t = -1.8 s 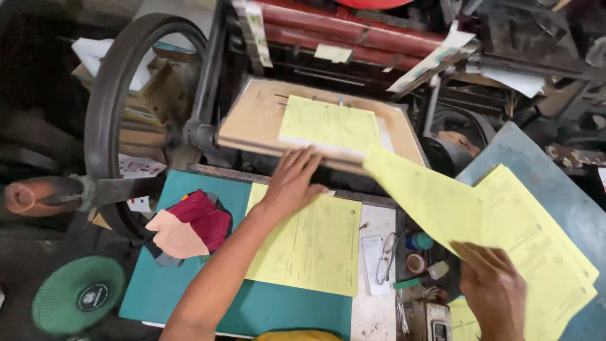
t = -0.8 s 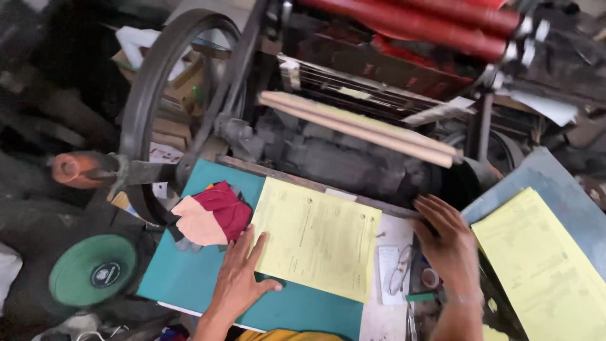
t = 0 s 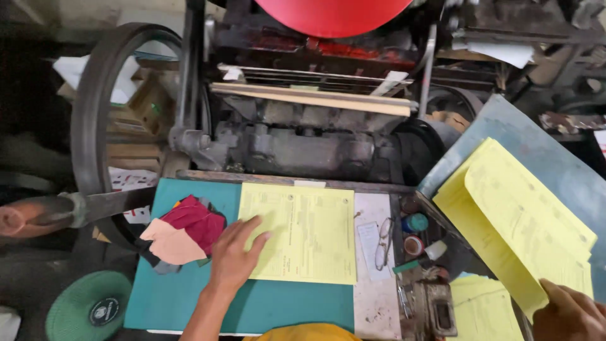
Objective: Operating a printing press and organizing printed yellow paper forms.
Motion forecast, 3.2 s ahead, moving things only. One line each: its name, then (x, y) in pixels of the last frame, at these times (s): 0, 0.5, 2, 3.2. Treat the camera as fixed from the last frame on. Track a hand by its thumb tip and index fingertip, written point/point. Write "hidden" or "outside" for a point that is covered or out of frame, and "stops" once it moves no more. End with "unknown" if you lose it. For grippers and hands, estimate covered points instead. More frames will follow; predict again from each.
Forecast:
yellow paper form: (312, 124) (324, 136) (300, 224) (300, 224)
yellow paper form: (526, 225) (512, 202) (496, 201) (496, 201)
green-handled knife: (419, 260) (419, 260) (419, 260) (440, 275)
metal lever with orange handle: (30, 217) (30, 217) (147, 113) hidden
left hand: (268, 233)/(258, 216) (303, 175)/(297, 148) (166, 131)/(162, 126) (202, 260)/(191, 244)
right hand: (540, 291)/(535, 286) (533, 263)/(532, 261) (437, 254)/(444, 258) (437, 281)/(444, 267)

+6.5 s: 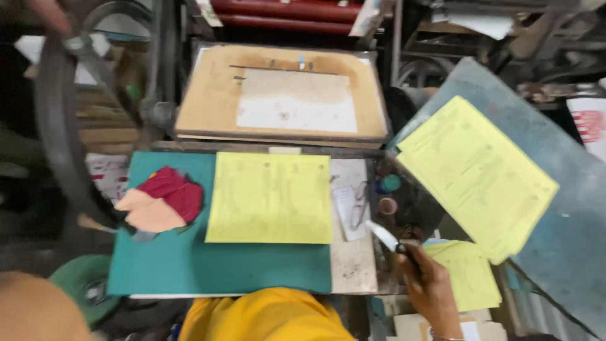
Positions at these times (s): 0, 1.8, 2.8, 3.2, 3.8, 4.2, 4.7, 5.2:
yellow paper form: (478, 175) (478, 175) (478, 175) (478, 175) (466, 182) (350, 126) (294, 102) hidden
green-handled knife: (396, 246) (407, 247) (364, 227) stops
metal lever with orange handle: (49, 14) (49, 14) hidden hidden hidden (63, 24) (58, 35) hidden
left hand: (108, 89)/(83, 54) (136, 254)/(109, 194) (241, 241)/(212, 200) (236, 239)/(200, 196) (179, 172)/(166, 153) (127, 45)/(88, 7) (112, 63)/(64, 28) unknown
right hand: (401, 255)/(404, 245) (407, 259)/(416, 256) (456, 223)/(479, 227) unknown

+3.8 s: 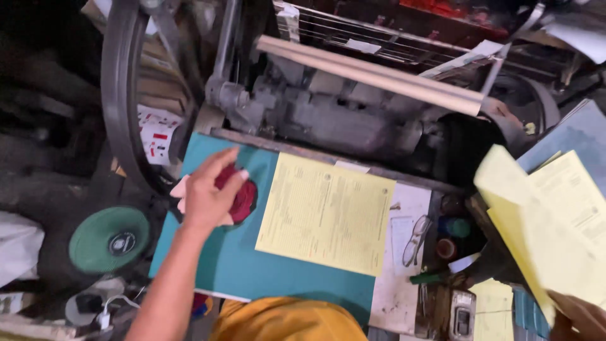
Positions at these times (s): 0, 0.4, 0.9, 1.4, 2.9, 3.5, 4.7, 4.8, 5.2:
yellow paper form: (540, 232) (425, 137) (364, 93) hidden (329, 217) (321, 238) stops
yellow paper form: hidden (571, 234) (571, 234) (571, 234) (557, 251) (574, 277) (369, 98) (364, 94) (380, 99)
metal lever with orange handle: hidden outside outside hidden (64, 171) (48, 97) (63, 163) stops
left hand: (244, 172)/(234, 147) outside (182, 18)/outside unknown
right hand: (545, 295)/(541, 286) (468, 184)/(456, 173) (389, 125)/(388, 107) (528, 297)/(582, 291) (554, 311)/(560, 312) (556, 335)/(566, 327) (408, 130)/(399, 125) (400, 127)/(391, 121) (468, 251)/(484, 241)

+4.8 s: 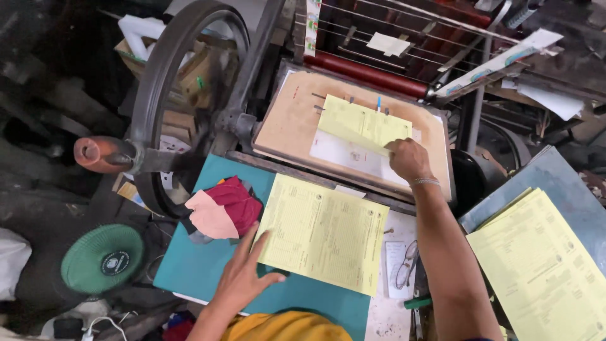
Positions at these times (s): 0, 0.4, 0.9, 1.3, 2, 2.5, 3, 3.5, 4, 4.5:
yellow paper form: (365, 126) (381, 127) hidden hidden (342, 182) (331, 238) (331, 238) (331, 238) (331, 238) hidden
yellow paper form: (544, 267) (544, 267) (549, 266) (529, 272) (374, 126) (375, 119) (375, 119) (375, 119) (346, 186) (324, 231)
yellow paper form: hidden hidden hidden hidden (551, 249) (551, 249) (554, 273) (473, 230) (376, 131) (370, 120)
left hand: (280, 274)/(264, 228) (290, 280)/(286, 227) (291, 274)/(282, 223) (314, 228)/(310, 205) (295, 203)/(305, 192) (287, 278)/(283, 230) (292, 275)/(288, 224) (349, 201)/(350, 175) (301, 194)/(311, 184) (286, 277)/(280, 226)
right hand: (395, 156)/(387, 150) (458, 258)/(471, 249) (532, 335)/(539, 327) (520, 328)/(513, 320) (412, 159)/(403, 156) (439, 219)/(446, 205) (544, 337)/(549, 331) (492, 290)/(484, 277) (415, 162)/(405, 159) (412, 200)/(413, 187)

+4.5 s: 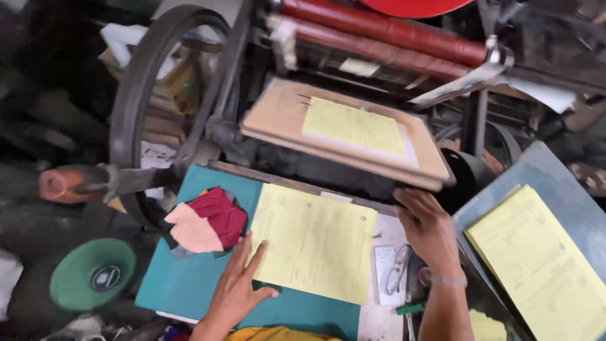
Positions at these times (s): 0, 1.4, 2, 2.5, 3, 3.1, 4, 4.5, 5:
yellow paper form: (353, 126) (337, 145) (313, 240) (328, 247) (328, 247) (328, 247) hidden hidden hidden
yellow paper form: (540, 265) (390, 156) (357, 127) (357, 127) (357, 127) (357, 127) (320, 240) (325, 246) (325, 246)
yellow paper form: hidden (545, 258) (545, 258) (545, 258) (524, 296) (528, 269) (354, 130) stops
yellow paper form: hidden hidden hidden hidden hidden hidden (540, 259) (540, 259) (540, 288)
left hand: (276, 293)/(266, 240) (315, 174)/(320, 155) (272, 287)/(264, 237) (282, 292)/(270, 232) (291, 250)/(280, 215) (323, 215)/(321, 190) (270, 276)/(270, 245) (279, 289)/(269, 232) (296, 263)/(283, 217)
right hand: (401, 207)/(401, 193) (428, 197)/(414, 191) (373, 176)/(378, 158) (527, 323)/(545, 317) outside (551, 338)/(536, 328) (380, 164)/(378, 151) (506, 326)/(550, 318) outside

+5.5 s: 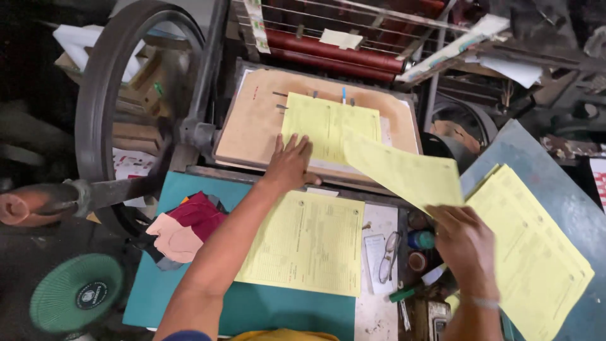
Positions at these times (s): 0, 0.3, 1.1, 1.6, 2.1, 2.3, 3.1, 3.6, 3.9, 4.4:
yellow paper form: (327, 128) (296, 200) (306, 255) (306, 255) (306, 255) (306, 255) hidden hidden hidden hidden
yellow paper form: (405, 173) (333, 130) hidden hidden (321, 161) (309, 200) (309, 247) (309, 247) (309, 247) hidden
yellow paper form: (530, 248) (530, 248) (530, 248) (520, 250) (358, 152) (333, 130) hidden hidden (332, 125) (297, 217)
yellow paper form: hidden hidden hidden hidden (520, 235) (520, 235) (520, 235) (522, 249) (421, 193) (333, 122)
left hand: (316, 179)/(309, 141) (253, 229)/(265, 215) (269, 301)/(256, 243) (298, 255)/(291, 226) (297, 182)/(301, 166) (266, 229)/(275, 215) (270, 296)/(254, 241) (274, 257)/(261, 222) (325, 183)/(316, 146) (247, 247)/(257, 232)
right hand: (443, 217)/(429, 208) (376, 157)/(366, 153) (492, 301)/(523, 289) (512, 308)/(501, 298) (405, 189)/(393, 183) (381, 158)/(372, 155) (493, 282)/(530, 272) (515, 312)/(518, 306) (462, 247)/(449, 234) (372, 149)/(364, 146)

